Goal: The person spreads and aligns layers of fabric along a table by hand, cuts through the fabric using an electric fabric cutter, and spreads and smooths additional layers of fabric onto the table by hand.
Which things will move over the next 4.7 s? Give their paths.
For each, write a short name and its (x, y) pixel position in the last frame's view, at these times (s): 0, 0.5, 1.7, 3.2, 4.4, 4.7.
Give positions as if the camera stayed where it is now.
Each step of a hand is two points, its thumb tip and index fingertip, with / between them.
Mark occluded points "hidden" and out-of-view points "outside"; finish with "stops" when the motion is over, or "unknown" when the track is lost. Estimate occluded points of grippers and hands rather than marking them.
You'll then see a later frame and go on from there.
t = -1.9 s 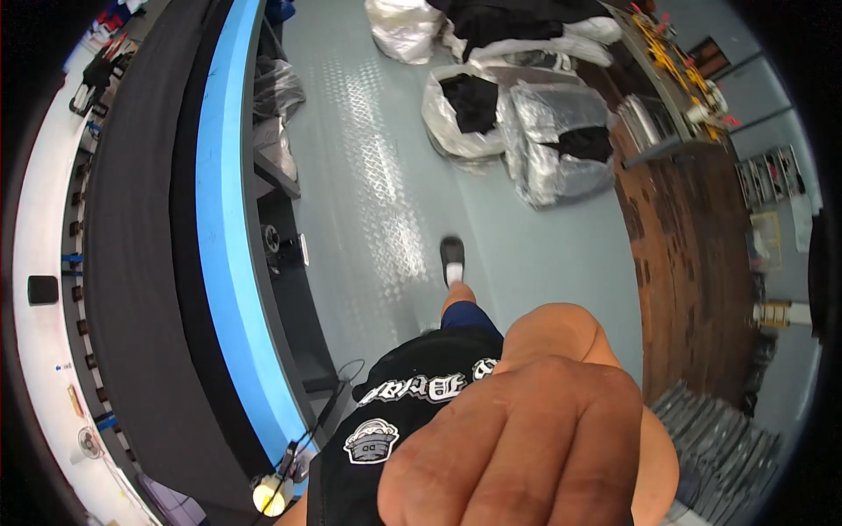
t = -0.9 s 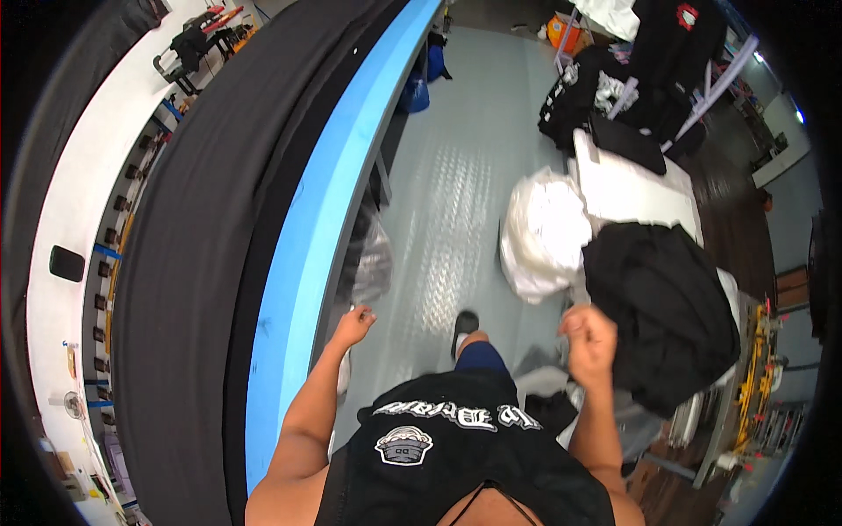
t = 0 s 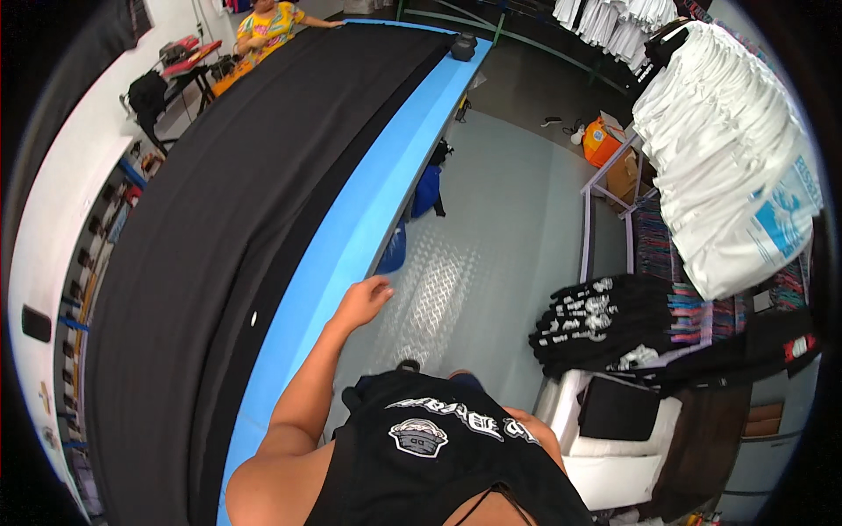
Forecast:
large black fabric sheet: (210, 210) (210, 210) (371, 65) (349, 96) (367, 87) (374, 80)
left hand: (393, 294)/(388, 285) (446, 162)/(439, 159) (402, 100)/(403, 99) (328, 191)/(319, 202) (348, 149)/(357, 158) (348, 141)/(359, 145)
right hand: (503, 417)/(492, 407) (555, 229)/(556, 230) (442, 54)/(445, 49) (422, 52)/(423, 55) (437, 57)/(441, 57) (439, 49)/(441, 51)

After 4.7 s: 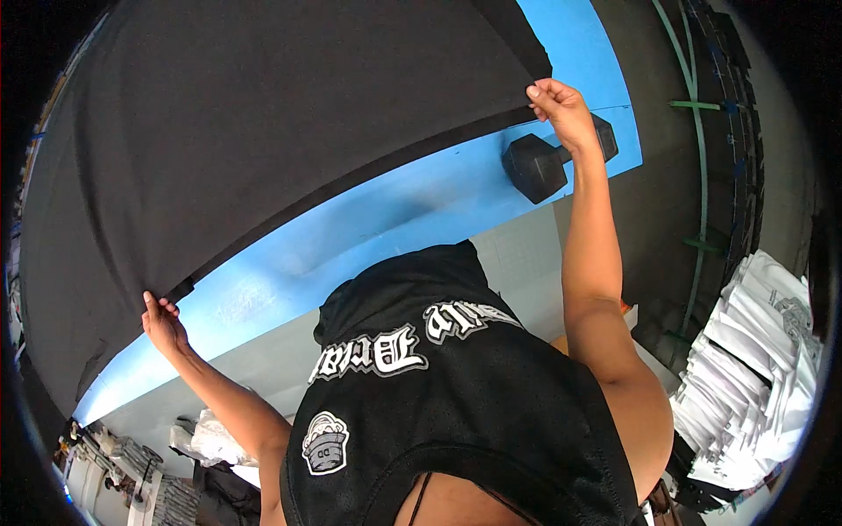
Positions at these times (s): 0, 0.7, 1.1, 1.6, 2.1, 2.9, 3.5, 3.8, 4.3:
large black fabric sheet: (257, 118) (257, 108) (227, 155) (205, 196) (238, 149) (208, 184) (251, 115) (226, 110) (226, 110)
left hand: (150, 290)/(161, 300) (165, 284)/(176, 300) (172, 280)/(184, 299) (176, 276)/(189, 292) (163, 292)/(176, 313) (168, 272)/(160, 287) (252, 189)/(223, 164) unknown
right hand: (521, 91)/(525, 97) (511, 111)/(519, 118) (504, 89)/(521, 65) (467, 101)/(479, 65) (473, 105)/(496, 70) (401, 132)/(408, 87) (451, 97)/(477, 65) (440, 94)/(470, 57) (425, 82)/(451, 44)

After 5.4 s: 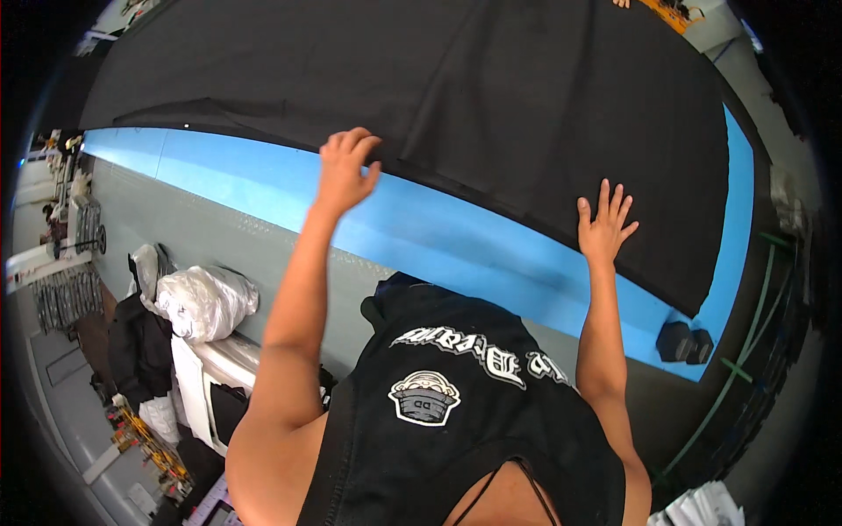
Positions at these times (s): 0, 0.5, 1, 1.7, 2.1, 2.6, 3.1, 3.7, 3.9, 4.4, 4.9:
large black fabric sheet: (414, 85) (417, 91) (390, 104) (357, 104) (368, 100) (392, 114) (373, 125) (393, 114) (413, 113) (419, 101) (419, 101)
left hand: (375, 162)/(378, 141) (357, 129)/(361, 129) (190, 96)/(188, 98) (260, 127)/(264, 137) (296, 115)/(298, 130) (285, 126)/(275, 147) (297, 127)/(284, 147) (289, 136)/(266, 146) (330, 105)/(300, 120) (390, 177)/(402, 122) (283, 122)/(276, 113)

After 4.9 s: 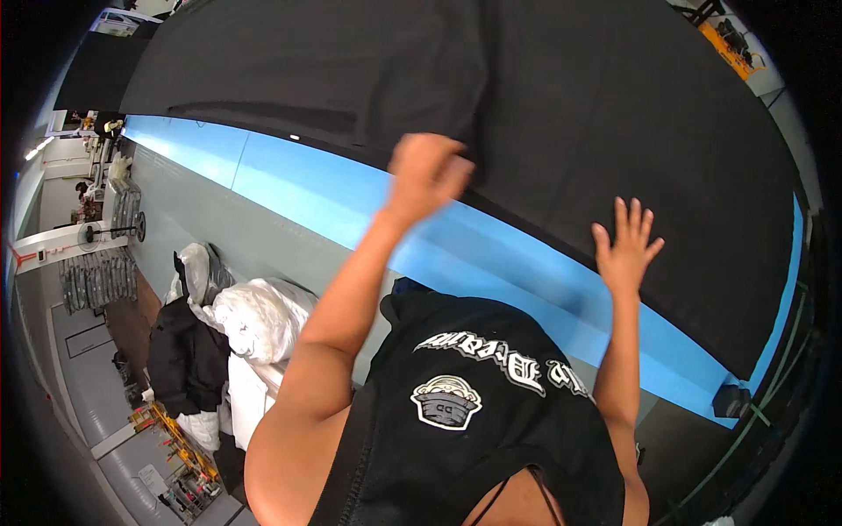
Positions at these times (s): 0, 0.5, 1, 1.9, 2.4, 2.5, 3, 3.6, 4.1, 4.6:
large black fabric sheet: (474, 92) (412, 85) (405, 91) (394, 107) (377, 111) (378, 113) (392, 125) (417, 115) (418, 108) (418, 108)
left hand: (463, 165)/(457, 152) (351, 104)/(341, 93) (340, 87)/(365, 80) (254, 117)/(260, 117) (264, 108)/(268, 125) (279, 118)/(281, 137) (278, 118)/(276, 142) (277, 126)/(270, 144) (368, 122)/(365, 89) (387, 149)/(392, 108)

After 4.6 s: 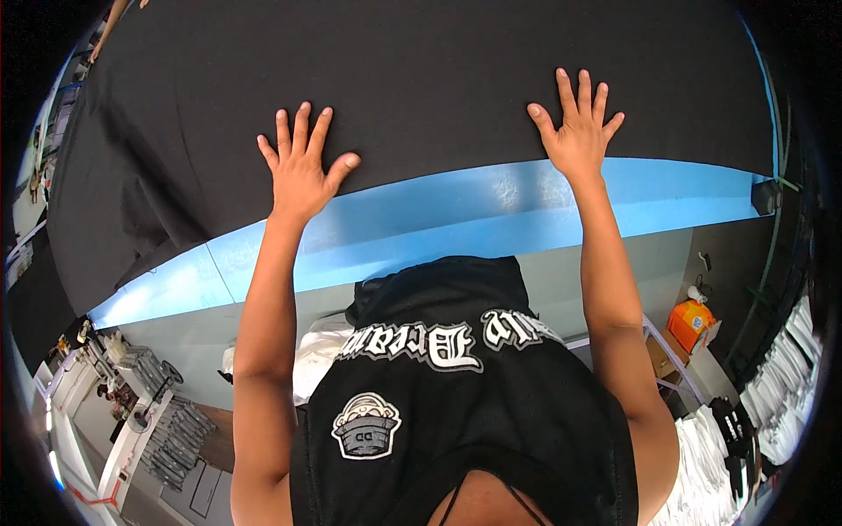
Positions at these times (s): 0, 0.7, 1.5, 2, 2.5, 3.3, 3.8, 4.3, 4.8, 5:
large black fabric sheet: (375, 89) (375, 89) (209, 134) (197, 166) (200, 178) (192, 187) (204, 181) (208, 180) (197, 183) (197, 183)
left hand: (360, 155)/(332, 112) (336, 194)/(318, 138) (163, 194)/(176, 181) (121, 256)/(119, 247) (144, 231)/(146, 229) (147, 249)/(152, 242) (164, 243)/(174, 255) (169, 233)/(177, 251) (184, 200)/(168, 186) (197, 201)/(179, 180)
right hand: (531, 108)/(560, 72) (446, 123)/(461, 78) (344, 106)/(362, 66) (360, 105)/(378, 65) (371, 100)/(386, 61) (338, 124)/(350, 79) (347, 126)/(353, 84) (279, 167)/(273, 128) (266, 170)/(266, 128) unknown

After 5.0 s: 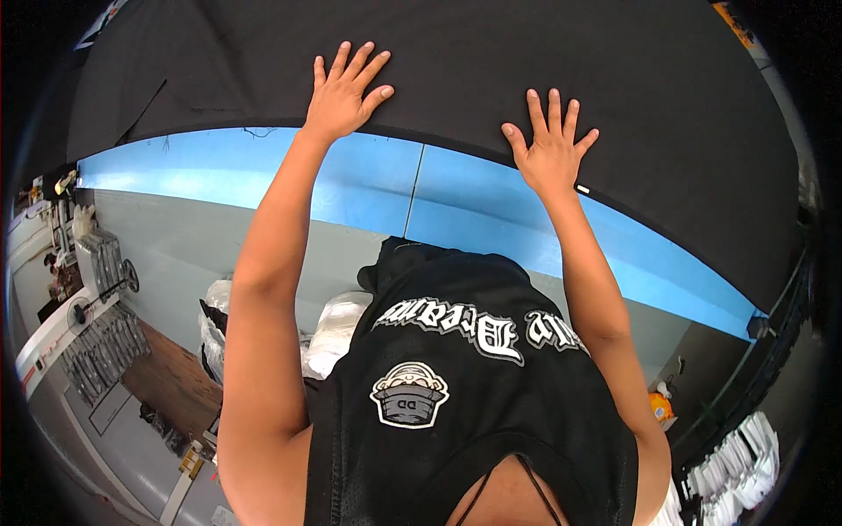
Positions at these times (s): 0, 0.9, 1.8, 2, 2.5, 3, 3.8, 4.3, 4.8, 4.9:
large black fabric sheet: (441, 72) (332, 48) (318, 71) (307, 73) (311, 73) (317, 75) (319, 74) (353, 69) stops
left hand: (395, 92)/(388, 55) (201, 91)/(209, 96) (154, 115)/(173, 112) (168, 94)/(176, 93) (169, 116)/(173, 112) (185, 120)/(192, 139) (190, 115)/(191, 135) (187, 92)/(185, 91) (263, 140)/(269, 87) (263, 139)/(270, 88)

